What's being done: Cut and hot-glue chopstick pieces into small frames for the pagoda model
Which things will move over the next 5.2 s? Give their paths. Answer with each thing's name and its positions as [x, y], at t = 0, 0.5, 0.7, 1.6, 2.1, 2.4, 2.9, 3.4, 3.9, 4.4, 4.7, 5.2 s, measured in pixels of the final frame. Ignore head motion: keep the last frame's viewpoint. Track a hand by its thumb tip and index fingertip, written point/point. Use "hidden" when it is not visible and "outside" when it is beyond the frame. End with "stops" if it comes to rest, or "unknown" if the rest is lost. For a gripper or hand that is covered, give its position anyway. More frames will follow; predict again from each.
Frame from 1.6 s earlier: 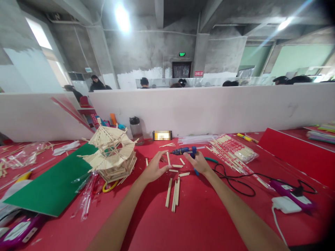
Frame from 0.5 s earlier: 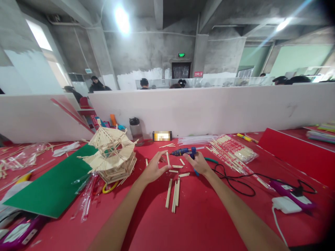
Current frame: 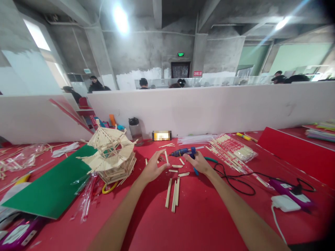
blue hot glue gun: [184, 151] [183, 151] [184, 152] [184, 153] [184, 153] [183, 154] [184, 153] [185, 151] [184, 154] [183, 159] [198, 141] [201, 144]
left hand: [169, 164]/[166, 150] [169, 165]/[167, 151] [169, 164]/[166, 150] [167, 164]/[166, 150] [167, 164]/[165, 151] [167, 164]/[165, 151] [168, 165]/[167, 152] [169, 165]/[167, 152] [167, 160]/[165, 150] [165, 159]/[163, 149] [166, 160]/[164, 150] [168, 163]/[166, 152]
right hand: [184, 155]/[187, 161] [184, 155]/[187, 160] [184, 156]/[187, 161] [184, 157]/[188, 162] [185, 156]/[188, 161] [184, 158]/[185, 161] [184, 156]/[186, 160] [185, 156]/[186, 159] [185, 157]/[187, 161] [185, 162]/[189, 166] [197, 152]/[197, 148] unknown

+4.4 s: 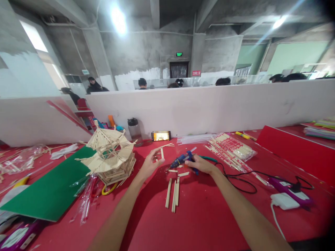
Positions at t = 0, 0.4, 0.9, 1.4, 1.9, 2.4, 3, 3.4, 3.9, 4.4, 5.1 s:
blue hot glue gun: [183, 159] [197, 141] [200, 144] [202, 146] [199, 148] stops
short chopstick piece: [162, 154] [163, 155] [166, 158] [167, 159] [167, 159] [168, 160] [168, 160] [168, 161] [169, 161] [170, 162] [174, 165]
short chopstick piece: [181, 161] [181, 161] [181, 161] [181, 161] [181, 161] [181, 161] [183, 162] [184, 160] [187, 158] [183, 160] [176, 166]
left hand: [164, 159]/[163, 149] [166, 160]/[163, 150] [168, 163]/[165, 152] [169, 164]/[167, 154] [169, 165]/[166, 154] [169, 166]/[167, 155] [169, 167]/[167, 155] [169, 167]/[168, 155] [170, 168]/[169, 155] [172, 169]/[171, 155] [176, 173]/[175, 158]
right hand: [185, 162]/[189, 166] [197, 152]/[196, 148] unknown

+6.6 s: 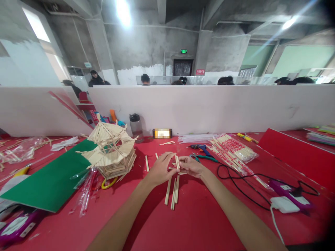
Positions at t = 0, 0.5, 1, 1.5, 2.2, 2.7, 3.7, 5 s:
short chopstick piece: [176, 162] [177, 163] [178, 164] [176, 158] [177, 153] stops
short chopstick piece: [178, 162] [178, 163] [179, 164] [178, 159] [178, 154] stops
left hand: [178, 170]/[177, 155] [178, 170]/[178, 156] [179, 172]/[180, 156] [178, 166]/[176, 152] [174, 156]/[174, 153] stops
right hand: [179, 165]/[175, 164] [179, 165]/[178, 166] [181, 166]/[176, 165] [177, 158]/[177, 158] [177, 154]/[177, 154] stops

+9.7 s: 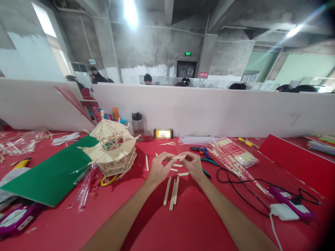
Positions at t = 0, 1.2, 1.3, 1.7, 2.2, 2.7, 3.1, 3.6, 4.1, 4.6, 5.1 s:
short chopstick piece: [178, 157] [179, 158] [178, 157] [178, 156] [177, 157] [178, 157] [176, 157] [174, 158] [157, 157] [161, 158] [163, 163]
left hand: [176, 160]/[176, 159] [173, 160]/[175, 159] [172, 161]/[175, 159] [175, 162]/[175, 156] [166, 151]/[165, 155] [174, 157]/[174, 162] [174, 158]/[174, 161] [171, 157]/[171, 158] [156, 158]/[158, 153] [160, 163]/[164, 162] [162, 164]/[162, 166]
right hand: [178, 159]/[179, 157] [178, 160]/[178, 158] [178, 160]/[178, 158] [179, 158]/[179, 157] [178, 159]/[179, 157] [178, 160]/[178, 157] [176, 158]/[176, 157] [177, 158]/[177, 159] [182, 160]/[183, 161] [178, 164]/[178, 164] [174, 170]/[171, 171]

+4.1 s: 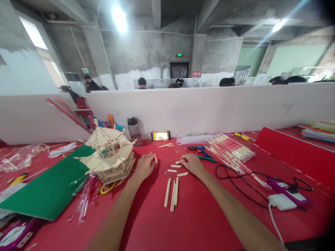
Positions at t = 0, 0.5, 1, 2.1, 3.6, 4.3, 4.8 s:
short chopstick piece: [155, 160] [159, 160] [162, 165] [171, 160] [174, 164] [170, 165] [171, 164]
left hand: [154, 161]/[156, 156] [159, 166]/[162, 164] [161, 166]/[161, 168] [173, 166]/[171, 161] [175, 174]/[175, 159] [172, 171]/[170, 160] [171, 171]/[170, 159]
right hand: [180, 161]/[181, 162] [176, 165]/[176, 165] [173, 172]/[170, 173] [172, 160]/[172, 162] [174, 164]/[173, 167] [203, 152]/[204, 150] [205, 152]/[206, 151]

